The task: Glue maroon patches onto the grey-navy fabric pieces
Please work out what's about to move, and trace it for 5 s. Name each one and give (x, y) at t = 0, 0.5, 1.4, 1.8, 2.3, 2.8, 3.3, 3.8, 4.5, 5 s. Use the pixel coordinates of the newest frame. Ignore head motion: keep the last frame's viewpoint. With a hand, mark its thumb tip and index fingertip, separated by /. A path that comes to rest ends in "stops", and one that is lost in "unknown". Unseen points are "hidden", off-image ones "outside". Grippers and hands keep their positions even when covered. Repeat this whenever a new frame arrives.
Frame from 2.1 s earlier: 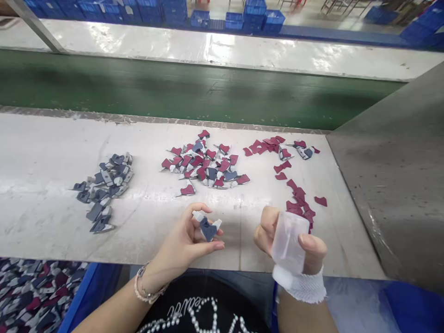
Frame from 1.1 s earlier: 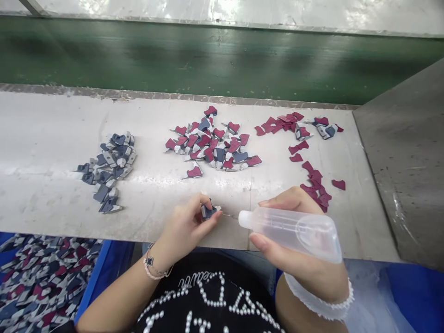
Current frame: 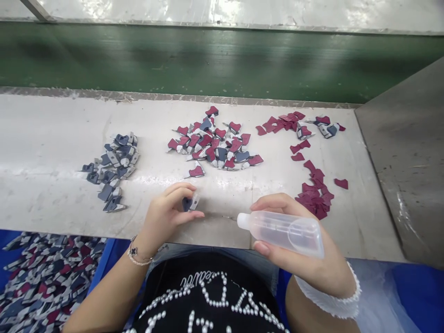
translucent glue bottle: (283, 232) (284, 249) (304, 241) (295, 248) (280, 255) (279, 252) (280, 260) (284, 257) (290, 253) (292, 259)
grey-navy piece: (191, 201) (214, 228) (215, 212) (224, 221) (224, 226) (224, 227) (224, 225) (226, 225) stops
left hand: (203, 208)/(193, 200) (229, 239)/(217, 226) (206, 192)/(216, 196) (236, 239)/(226, 199) (239, 251)/(228, 215) (237, 248)/(228, 215) (236, 247)/(228, 211) (234, 245)/(231, 207) (238, 246)/(234, 209) (232, 247)/(233, 208)
right hand: (252, 240)/(254, 214) (253, 258)/(250, 221) (266, 253)/(270, 216) (253, 254)/(262, 221) (245, 248)/(257, 238) (242, 244)/(258, 242) (239, 253)/(257, 249) (239, 256)/(257, 245) (248, 248)/(262, 238) (246, 259)/(265, 251)

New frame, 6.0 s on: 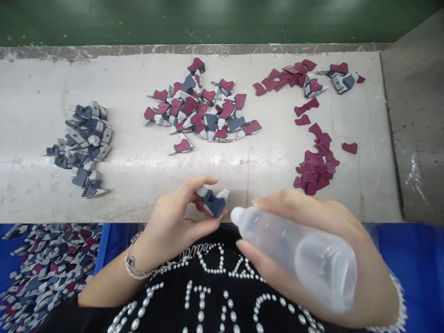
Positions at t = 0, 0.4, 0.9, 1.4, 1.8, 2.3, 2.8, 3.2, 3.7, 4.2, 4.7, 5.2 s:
translucent glue bottle: (297, 253) (306, 253) (307, 248) (357, 234) (232, 165) (214, 154) stops
grey-navy piece: (214, 201) (215, 203) (215, 204) (201, 195) (183, 194) (181, 186) (200, 199) (207, 194) (209, 194) (209, 203) (213, 206) (214, 206)
maroon patch: hidden hidden hidden hidden hidden hidden hidden (220, 202) (216, 199) (217, 207) (218, 211) (220, 210)
left hand: (219, 215)/(216, 183) (223, 217)/(218, 183) (224, 218)/(219, 185) (213, 210)/(205, 176) (198, 201)/(184, 188) (205, 192)/(188, 184) (216, 210)/(207, 189) (217, 199)/(210, 190) (222, 204)/(216, 196) (222, 215)/(217, 204) (224, 216)/(223, 207) (219, 216)/(216, 203)
right hand: (237, 244)/(254, 231) (240, 240)/(262, 223) (243, 235)/(268, 224) (273, 222)/(296, 189) (226, 179)/(229, 152) (262, 162)/(264, 144) unknown

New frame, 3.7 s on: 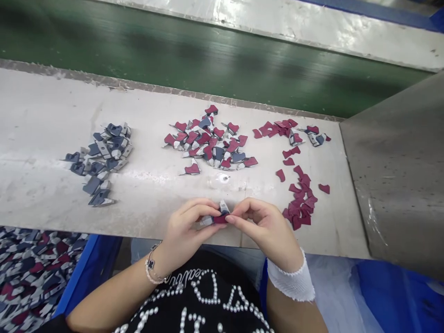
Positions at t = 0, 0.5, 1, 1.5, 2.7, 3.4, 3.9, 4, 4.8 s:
grey-navy piece: (217, 214) (218, 221) (220, 224) (222, 224) (220, 226) (217, 223) (218, 233) (219, 230) (227, 130)
maroon patch: (221, 219) (222, 226) (223, 230) (225, 229) (218, 232) (217, 230) (218, 232) (219, 230) hidden
left hand: (224, 225)/(221, 216) (225, 235)/(222, 223) (226, 235)/(228, 227) (221, 236)/(223, 223) (226, 237)/(218, 230) (221, 245)/(216, 232) (218, 245)/(225, 236) (221, 247)/(225, 236) (165, 130)/(156, 112)
right hand: (225, 215)/(232, 220) (228, 220)/(223, 219) (228, 219)/(234, 228) (234, 214)/(230, 226) (228, 236)/(214, 227) (221, 233)/(211, 229) (221, 230)/(217, 233) (220, 235)/(216, 232) (214, 192)/(214, 174)

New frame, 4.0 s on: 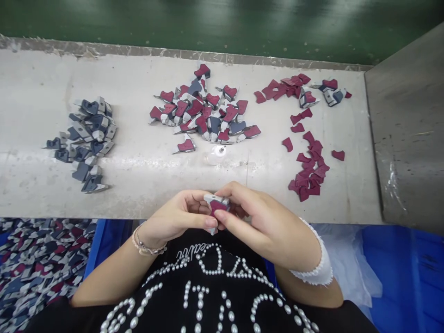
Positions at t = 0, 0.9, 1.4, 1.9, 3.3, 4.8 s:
translucent glue bottle: (221, 153) (214, 159) (245, 149) (309, 192) (310, 195) (282, 216)
grey-navy piece: (216, 207) (223, 93) stops
grey-navy piece: hidden hidden (89, 110) (202, 179) (189, 161) (206, 195)
left hand: (220, 224)/(225, 212) (145, 100)/(131, 77) (98, 102)/(95, 104) (205, 188)/(198, 162) (189, 163)/(188, 155) (218, 209)/(204, 182)
right hand: (218, 212)/(214, 209) (211, 168)/(210, 149) (240, 159)/(237, 135) (284, 224)/(273, 179) (279, 225)/(270, 194) (219, 220)/(246, 206)

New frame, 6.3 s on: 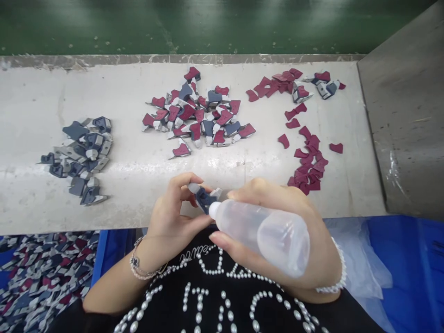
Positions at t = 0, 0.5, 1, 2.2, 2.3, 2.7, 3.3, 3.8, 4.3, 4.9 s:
translucent glue bottle: (262, 234) (264, 239) (261, 245) (278, 227) (279, 227) (276, 226) (314, 203) (234, 166) (231, 162) (231, 162)
grey-navy piece: (204, 197) (204, 196) (203, 196) (203, 198) (203, 198) (204, 199) (195, 203) (195, 189) (197, 187) (212, 193)
left hand: (216, 211)/(202, 184) (215, 209)/(200, 182) (215, 206)/(198, 182) (217, 211)/(199, 182) (217, 211)/(199, 182) (218, 211)/(200, 183) (222, 220)/(187, 190) (212, 201)/(195, 177) (214, 193)/(198, 181) (225, 200)/(213, 189)
right hand: (210, 236)/(230, 215) (214, 243)/(235, 224) (217, 240)/(236, 221) (224, 228)/(247, 211) (224, 230)/(247, 211) (224, 228)/(244, 211) (272, 234)/(276, 178) (235, 172)/(223, 147) (259, 148)/(256, 135) (261, 175)/(258, 165)

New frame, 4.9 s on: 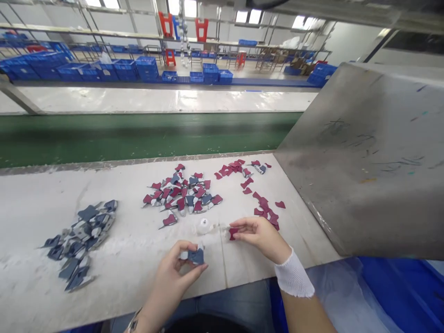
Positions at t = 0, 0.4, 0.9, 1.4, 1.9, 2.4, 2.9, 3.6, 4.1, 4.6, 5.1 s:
grey-navy piece: (194, 255) (196, 254) (195, 256) (192, 262) (193, 258) (196, 260) (198, 263) (193, 259) (194, 268) (171, 224) (157, 198)
maroon patch: (234, 232) (208, 262) (198, 257) (197, 264) (195, 261) (197, 264) (196, 271) (193, 264) (192, 271) (171, 224) (159, 197)
left hand: (204, 260)/(195, 251) (203, 259)/(196, 251) (202, 264)/(196, 252) (201, 273)/(196, 259) (198, 270)/(193, 254) (198, 275)/(194, 262) (200, 278)/(196, 275) (203, 275)/(201, 272) (198, 286)/(202, 283) unknown
right hand: (230, 234)/(229, 226) (212, 257)/(215, 257) (201, 253)/(210, 254) (199, 253)/(201, 256) (198, 262)/(202, 266) (202, 262)/(206, 268) (202, 268)/(207, 276) (196, 263)/(202, 271) (191, 274)/(199, 278) (220, 251)/(215, 227) (242, 190)/(242, 186)

